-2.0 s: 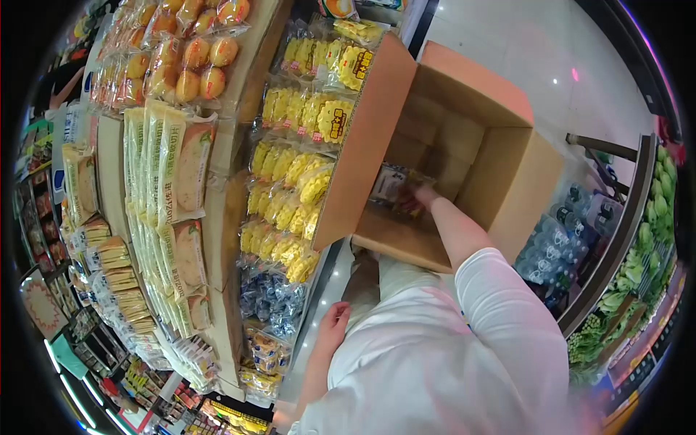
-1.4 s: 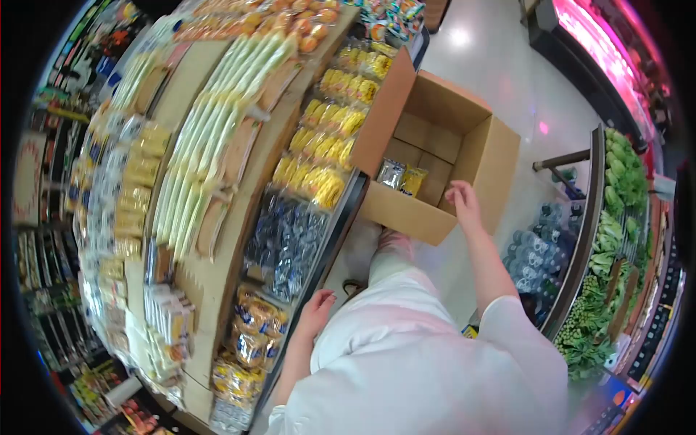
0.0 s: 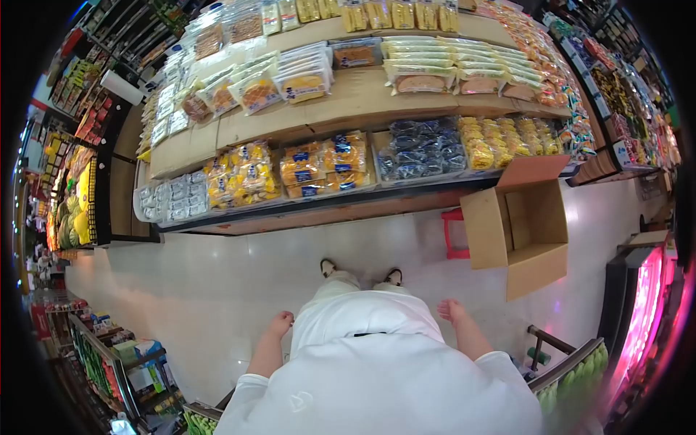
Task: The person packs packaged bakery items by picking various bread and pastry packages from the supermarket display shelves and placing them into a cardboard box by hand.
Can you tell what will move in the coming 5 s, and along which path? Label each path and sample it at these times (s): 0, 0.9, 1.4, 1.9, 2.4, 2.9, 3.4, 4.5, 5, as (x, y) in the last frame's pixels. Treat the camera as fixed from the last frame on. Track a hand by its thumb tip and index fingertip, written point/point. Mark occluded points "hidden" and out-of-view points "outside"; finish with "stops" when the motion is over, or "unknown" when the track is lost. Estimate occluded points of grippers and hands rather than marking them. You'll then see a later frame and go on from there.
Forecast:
left hand: (291, 315)/(294, 316) (221, 268)/(224, 265) (198, 304)/(201, 307) (187, 301)/(190, 302) (146, 290)/(150, 291) (125, 216)/(128, 214) (126, 253)/(128, 254) (121, 189)/(124, 191) (129, 128)/(131, 129)
right hand: (448, 299)/(441, 300) (261, 248)/(261, 246) (176, 199)/(175, 200) (157, 190)/(156, 188) (133, 211)/(133, 206) (130, 194)/(130, 190) (122, 183)/(122, 180) (146, 190)/(149, 193) (146, 150)/(149, 152)

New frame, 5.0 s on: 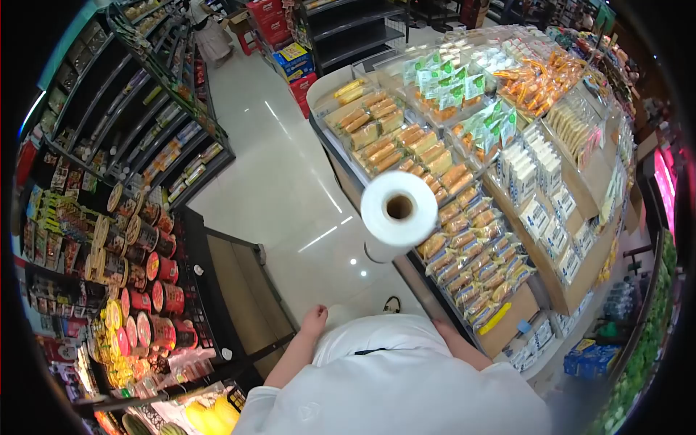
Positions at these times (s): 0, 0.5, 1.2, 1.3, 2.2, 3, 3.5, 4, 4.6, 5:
green-edged orange cake packs: (353, 119) (353, 119) (351, 117) (351, 116) (319, 183) (457, 386) (512, 380) (531, 394) (557, 414) (585, 378)
left hand: (326, 310)/(324, 309) (328, 146)/(323, 142) (345, 127)/(338, 129) (343, 125)/(338, 127) (309, 173)/(300, 176) (430, 390)/(425, 390) (491, 387)/(485, 381) (531, 404)/(544, 377) (562, 424)/(564, 406) (591, 384)/(590, 369)
right hand: (431, 320)/(428, 322) (397, 319)/(396, 321) (360, 335)/(359, 335) (361, 334)/(360, 334) (369, 307)/(370, 306) (446, 414)/(450, 377) (514, 393)/(513, 375) (537, 396)/(536, 383) (564, 413)/(561, 406) (589, 376)/(587, 369)

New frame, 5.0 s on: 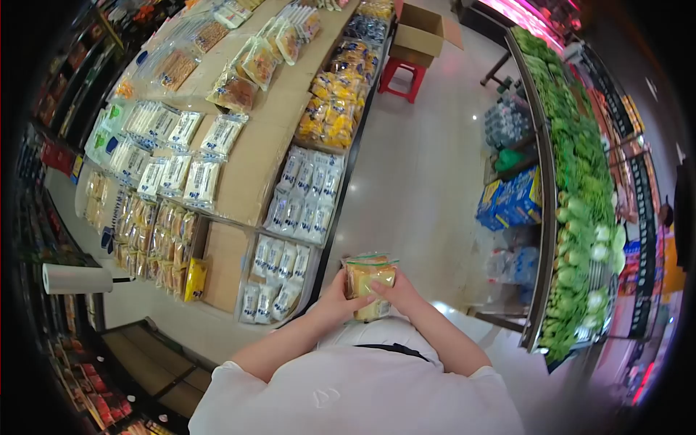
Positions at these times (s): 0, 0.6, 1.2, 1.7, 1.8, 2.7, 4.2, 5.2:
green-edged orange cake packs: (370, 285) (344, 213) (416, 113) (412, 72) (399, 55) (400, 9) (401, 37) hidden
left hand: (371, 298)/(362, 270) (346, 203)/(329, 190) (439, 94)/(418, 89) (428, 51)/(412, 48) (412, 39)/(397, 37) outside (412, 17)/(412, 17) (364, 53)/(347, 44)
right hand: (368, 282)/(373, 267) (341, 202)/(343, 192) (430, 93)/(421, 91) (432, 58)/(427, 54) (431, 39)/(426, 34) outside (407, 30)/(409, 31) (416, 37)/(413, 39)

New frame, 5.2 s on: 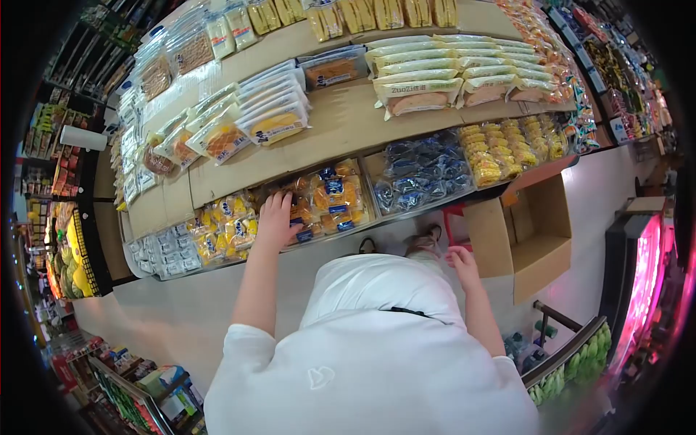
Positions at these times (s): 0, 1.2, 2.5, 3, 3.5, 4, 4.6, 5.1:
blue-label bread package: (296, 221) (354, 202) (532, 229) (497, 245) stops
blue-label bread package: hidden (353, 186) (494, 206) (498, 206) (531, 213) (536, 221) (509, 216) (509, 216)
left hand: (299, 223)/(291, 193) (339, 219)/(344, 185) (495, 209)/(492, 193) (500, 209)/(491, 192) (531, 214)/(526, 203) (533, 218)/(532, 212) (516, 217)/(518, 211) (487, 222)/(489, 215)
right hand: (452, 254)/(450, 249) (435, 269)/(432, 264) (534, 230)/(533, 234) (493, 242)/(499, 251) (536, 218)/(528, 213) (534, 221)/(533, 225) (506, 222)/(511, 221) (533, 230)/(533, 225)

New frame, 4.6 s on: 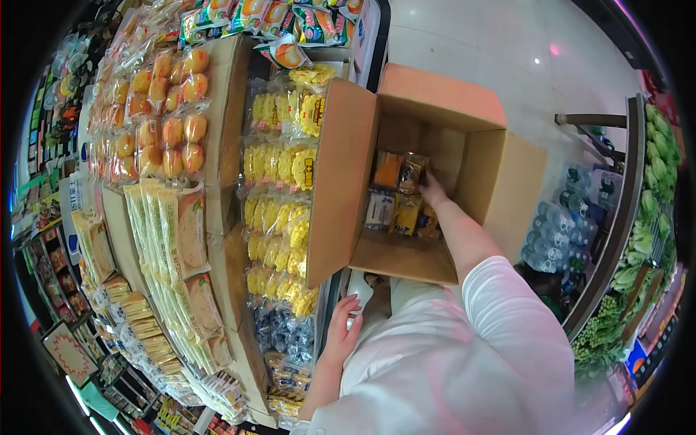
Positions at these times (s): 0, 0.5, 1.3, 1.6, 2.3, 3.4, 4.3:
blue-label bread package: hidden hidden (284, 383) (280, 380) (294, 406) (436, 179) (442, 184)
left hand: (359, 317)/(358, 302) (324, 382)/(322, 374) (307, 385)/(286, 377) (304, 388)/(289, 382) (307, 414)/(282, 404) (352, 345)/(345, 335) (383, 382)/(374, 373)
right hand: (417, 183)/(424, 168) (419, 247)/(414, 238) (343, 371)/(339, 368) (356, 367)/(353, 364) (297, 413)/(295, 395) (440, 178)/(445, 167) (441, 294)/(437, 284)

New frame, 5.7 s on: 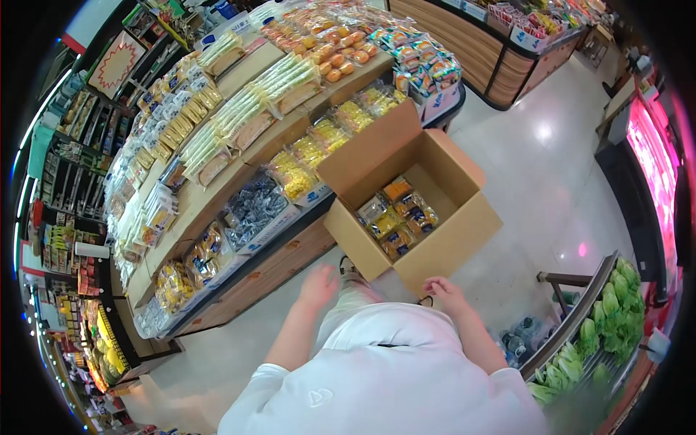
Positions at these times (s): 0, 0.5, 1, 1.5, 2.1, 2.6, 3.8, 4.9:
flat cream-colored toast packs: (296, 92) (296, 92) (309, 85) (360, 163) (410, 191) (423, 179) stops
left hand: (335, 277)/(333, 269) (277, 99)/(272, 85) (302, 96)/(301, 76) (341, 163)/(356, 141) (367, 175)/(370, 170) (348, 233)/(348, 234) (393, 252)/(396, 236) (421, 263)/(414, 250)
right hand: (433, 285)/(427, 282) (389, 255)/(386, 251) (389, 271)/(386, 268) (362, 180)/(373, 168) (423, 199)/(422, 200) (430, 192)/(429, 195) (440, 296)/(439, 290) (539, 262)/(535, 263)

